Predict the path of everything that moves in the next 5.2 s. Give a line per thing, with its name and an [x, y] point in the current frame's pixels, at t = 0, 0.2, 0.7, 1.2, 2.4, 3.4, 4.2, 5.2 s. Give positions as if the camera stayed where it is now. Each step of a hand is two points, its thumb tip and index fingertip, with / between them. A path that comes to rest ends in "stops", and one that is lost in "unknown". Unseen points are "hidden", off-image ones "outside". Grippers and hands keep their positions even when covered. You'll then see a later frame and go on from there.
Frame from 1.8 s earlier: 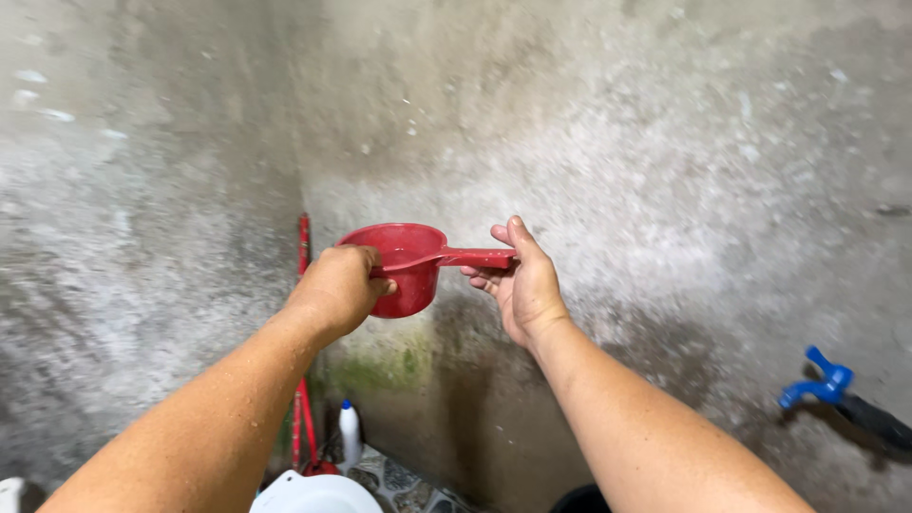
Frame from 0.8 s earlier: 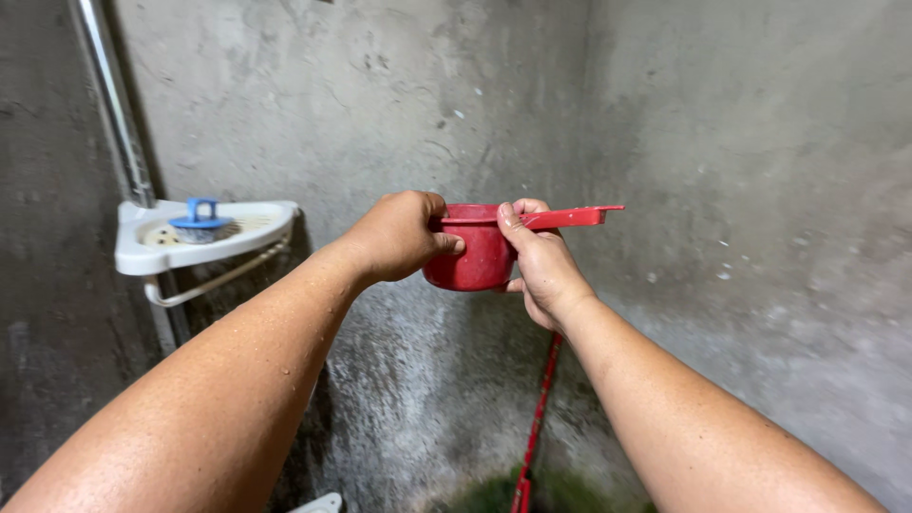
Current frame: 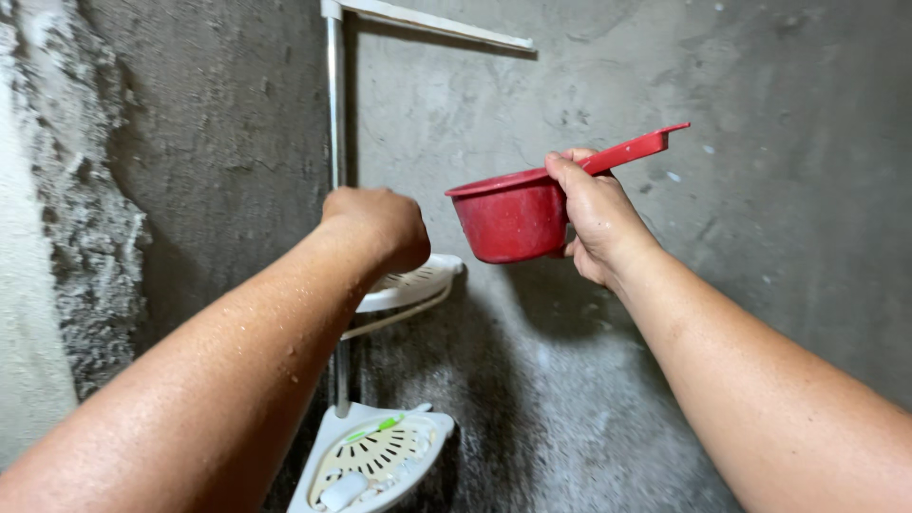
red plastic water dipper: [513, 217] [483, 205] [454, 207] [442, 216] [408, 170] [410, 153] [459, 221] [496, 219]
blue scrub brush: [364, 263] [368, 257] [380, 240] [399, 250] [385, 242] [376, 213] [396, 244] [440, 243]
left hand: [400, 237]/[395, 238] [378, 249]/[377, 249] [386, 245]/[377, 249] [404, 251]/[404, 239] [369, 238]/[372, 223] [366, 216]/[362, 206] [414, 255]/[397, 234] [436, 249]/[436, 246]
right hand: [552, 155]/[554, 158] [521, 144]/[520, 148] [478, 148]/[475, 154] [454, 156]/[452, 162] [419, 109]/[419, 139] [435, 91]/[426, 117] [468, 161]/[465, 180] [510, 159]/[509, 174]

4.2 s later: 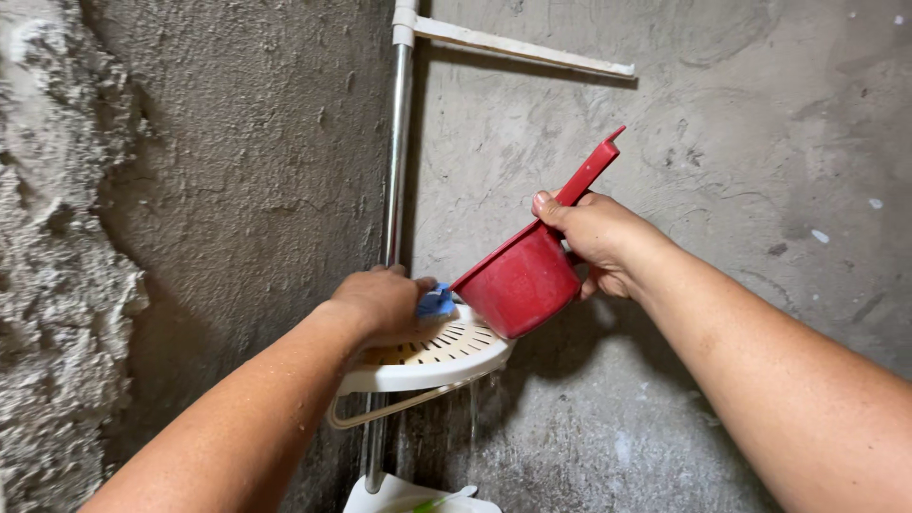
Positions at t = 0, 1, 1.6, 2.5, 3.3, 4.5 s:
red plastic water dipper: [519, 281] [574, 280] [522, 270] [562, 272] [589, 293] [487, 228]
blue scrub brush: [432, 302] [494, 303] [431, 275] [480, 285] [499, 314] [447, 317]
left hand: [452, 326]/[434, 291] [485, 315]/[485, 309] [418, 296]/[417, 289] [473, 312]/[462, 298] [481, 334]/[493, 298] [429, 263]/[413, 197]
right hand: [536, 196]/[531, 223] [601, 194]/[596, 215] [552, 189]/[553, 212] [590, 189]/[593, 211] [626, 203]/[628, 224] [516, 141]/[541, 160]

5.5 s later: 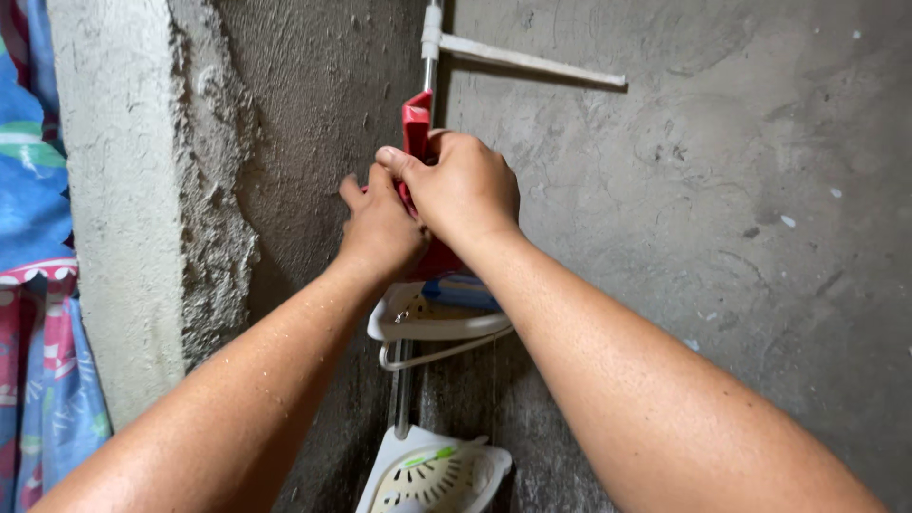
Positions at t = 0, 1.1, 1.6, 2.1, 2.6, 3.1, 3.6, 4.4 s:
red plastic water dipper: [433, 251] [432, 253] [456, 266] [460, 260] [474, 257] [491, 257] [495, 260] [399, 250]
blue scrub brush: [463, 294] [463, 294] [503, 287] [497, 284] [512, 282] [536, 279] [539, 292] [465, 293]
left hand: [439, 208]/[386, 160] [422, 173]/[404, 212] [455, 188]/[434, 225] [465, 184]/[444, 220] [476, 185]/[460, 223] [492, 184]/[477, 220] [496, 184]/[474, 218] [393, 142]/[376, 191]
right hand: [382, 151]/[412, 171] [498, 244]/[495, 234] [497, 288]/[501, 289] [498, 307]/[495, 287] [503, 297]/[498, 276] [539, 293]/[532, 269] [526, 305]/[531, 282] [460, 314]/[453, 269]

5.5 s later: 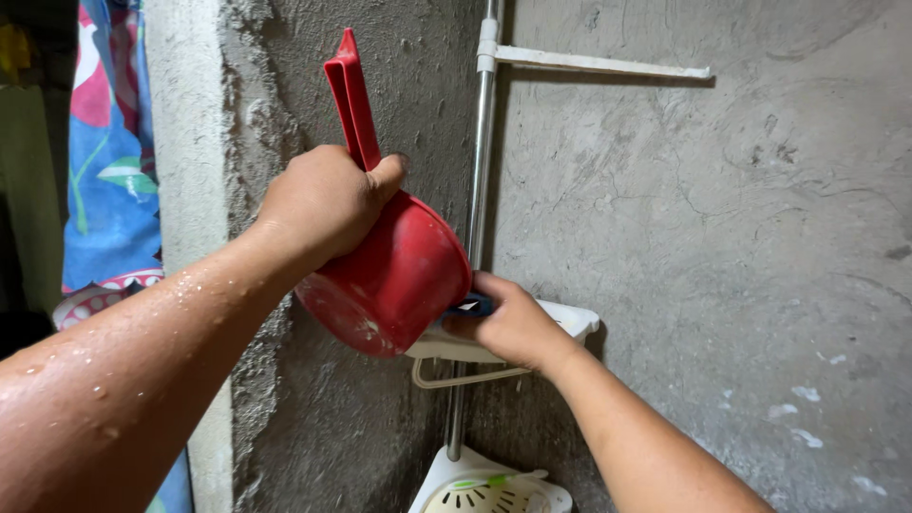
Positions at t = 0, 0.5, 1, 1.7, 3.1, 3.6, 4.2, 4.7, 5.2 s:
red plastic water dipper: [390, 274] [434, 262] [459, 250] [472, 243] [469, 240] [395, 268] [321, 379] [343, 375] [354, 387]
blue scrub brush: [470, 306] [495, 286] [490, 290] [515, 261] [523, 278] [492, 304] [426, 451] [429, 429] [456, 415]
left hand: [399, 158]/[366, 202] [437, 163]/[404, 196] [464, 167]/[432, 190] [500, 163]/[459, 184] [491, 162]/[446, 187] [423, 167]/[372, 198] [360, 260]/[307, 287] [397, 263]/[337, 288] [400, 276]/[341, 301]
right hand: [449, 323]/[445, 289] [475, 299]/[475, 272] [482, 313]/[481, 285] [493, 253]/[491, 258] [528, 293]/[514, 284] [489, 308]/[474, 278] [447, 478]/[446, 436] [481, 427]/[464, 416] [489, 419]/[487, 404]

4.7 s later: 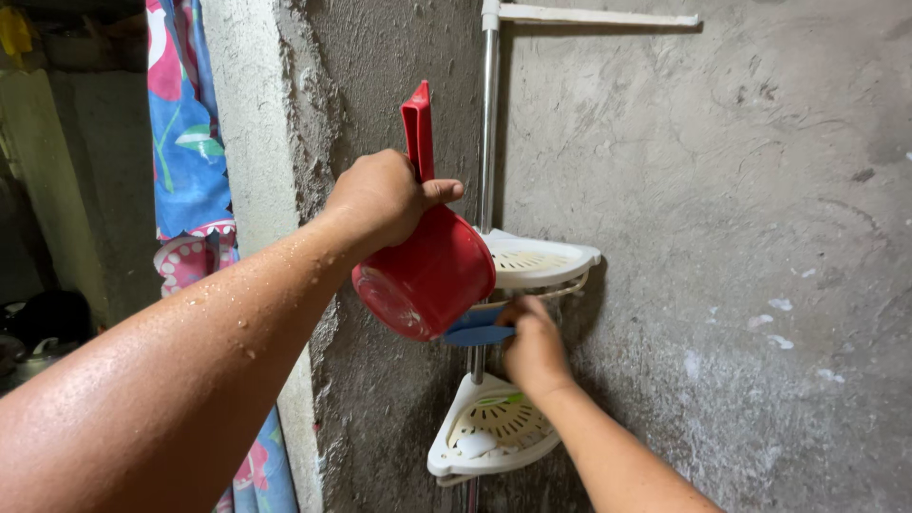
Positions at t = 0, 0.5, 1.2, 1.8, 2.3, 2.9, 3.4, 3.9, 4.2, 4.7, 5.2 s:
red plastic water dipper: [426, 272] [433, 281] [510, 262] [526, 295] [595, 279] [540, 357] [503, 401] [511, 398] [571, 411] outside outside
blue scrub brush: [479, 328] [499, 315] [537, 309] [568, 317] [636, 301] [587, 353] [549, 377] [512, 399] [491, 412] [491, 412] hidden
left hand: [463, 188]/[416, 212] [465, 198]/[417, 222] [551, 194]/[506, 203] [551, 235]/[516, 252] [616, 215]/[588, 234] [570, 328]/[554, 327] [514, 384]/[516, 372] [504, 407]/[524, 387] [566, 452]/[591, 420] outside outside
right hand: [518, 329]/[504, 320] [524, 321]/[522, 307] [543, 310]/[542, 303] [577, 328]/[587, 319] [623, 301]/[631, 296] [586, 357]/[592, 352] [543, 414]/[533, 399] [557, 398]/[542, 401] [619, 410]/[588, 432] outside outside

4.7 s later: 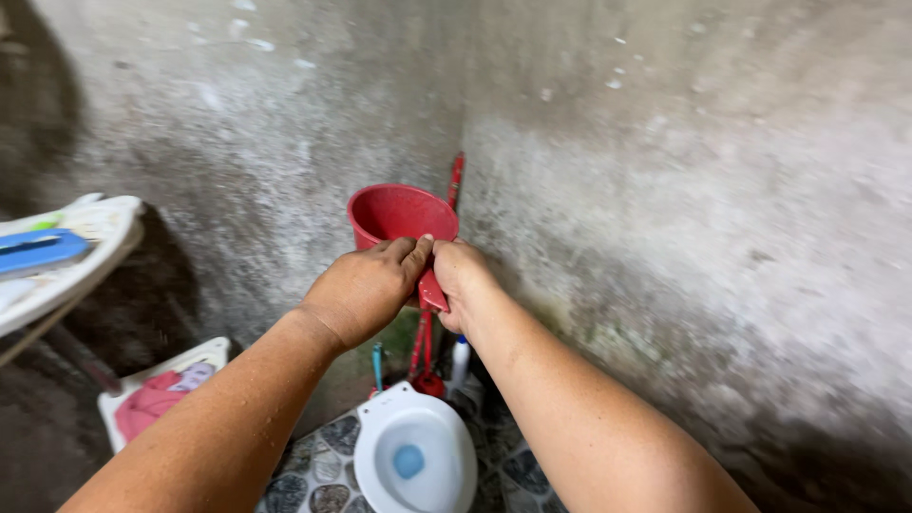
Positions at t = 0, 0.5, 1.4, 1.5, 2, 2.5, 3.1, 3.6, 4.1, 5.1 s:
red plastic water dipper: [403, 228] [530, 298] outside outside outside outside outside outside [694, 484] [459, 262]
left hand: [409, 290]/[423, 238] [510, 356]/[551, 329] outside/[658, 490] outside/[661, 497] outside outside outside outside/[651, 510] [697, 499]/[661, 487] [456, 305]/[422, 286]
right hand: [428, 240]/[407, 248] [553, 336]/[548, 312] outside outside outside outside outside outside outside [617, 198]/[735, 145]

